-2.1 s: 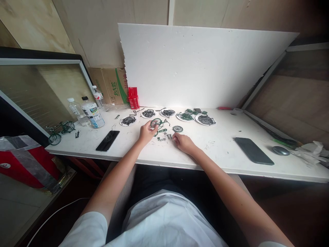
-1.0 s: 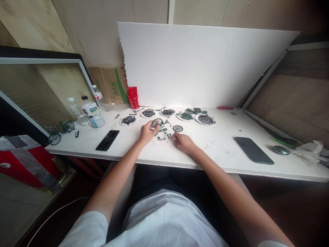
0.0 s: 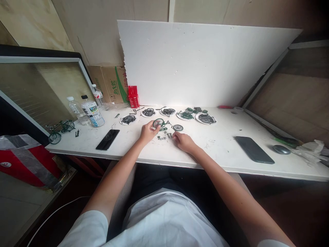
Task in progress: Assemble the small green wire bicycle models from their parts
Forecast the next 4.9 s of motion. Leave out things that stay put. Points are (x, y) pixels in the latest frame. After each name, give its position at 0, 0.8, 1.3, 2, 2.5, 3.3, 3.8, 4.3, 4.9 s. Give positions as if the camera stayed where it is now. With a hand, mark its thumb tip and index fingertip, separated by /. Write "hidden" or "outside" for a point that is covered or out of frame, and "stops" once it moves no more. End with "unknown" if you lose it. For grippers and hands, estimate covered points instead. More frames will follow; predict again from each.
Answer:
green wire bicycle frame with one wheel: (161, 124) (162, 125) (161, 124) (161, 125) (161, 125) (161, 125) (159, 122) (154, 119) (160, 122)
left hand: (160, 126)/(159, 124) (160, 127)/(160, 124) (159, 126)/(159, 123) (160, 126)/(159, 123) (159, 127)/(159, 123) (160, 127)/(160, 122) (158, 124)/(157, 120) (154, 120)/(152, 117) (157, 117)/(157, 119)
right hand: (176, 138)/(174, 138) (176, 138)/(173, 138) (176, 138)/(174, 138) (177, 138)/(174, 138) (176, 139)/(174, 138) (176, 138)/(174, 138) (177, 138)/(174, 137) (178, 135)/(178, 135) (180, 132)/(181, 133)

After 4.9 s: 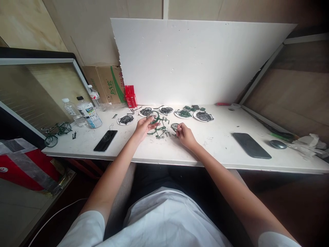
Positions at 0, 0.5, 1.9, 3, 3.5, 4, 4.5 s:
green wire bicycle frame with one wheel: (157, 121) (169, 134) (169, 133) (172, 129) (172, 129) (174, 128) (172, 126)
left hand: (154, 117)/(155, 118) (168, 128)/(170, 128) (167, 127)/(169, 127) (175, 129)/(173, 125) (176, 129)/(174, 124) (176, 130)/(172, 124) (175, 130)/(171, 124)
right hand: (178, 131)/(179, 131) (177, 131)/(179, 129) (176, 131)/(174, 129) stops

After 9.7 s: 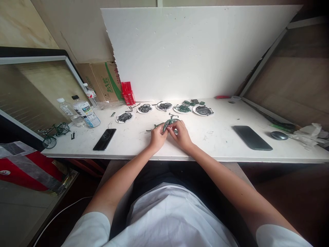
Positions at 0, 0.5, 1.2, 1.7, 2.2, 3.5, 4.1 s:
left hand: (168, 129)/(169, 124) (169, 129)/(170, 126) (169, 129)/(169, 129) (168, 130)/(169, 128) (167, 129)/(166, 132) (167, 127)/(167, 125) (171, 124)/(170, 128)
right hand: (169, 128)/(170, 129) (169, 129)/(169, 129) (168, 128)/(169, 129) (169, 129)/(168, 129) (169, 129)/(168, 128) (171, 126)/(169, 124) (175, 122)/(173, 121)

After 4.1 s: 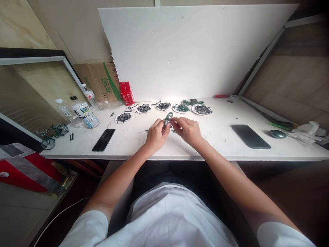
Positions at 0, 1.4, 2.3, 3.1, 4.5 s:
left hand: (169, 124)/(169, 127) (170, 125)/(169, 129) (168, 126)/(170, 121) (167, 126)/(167, 118) (166, 127)/(165, 118)

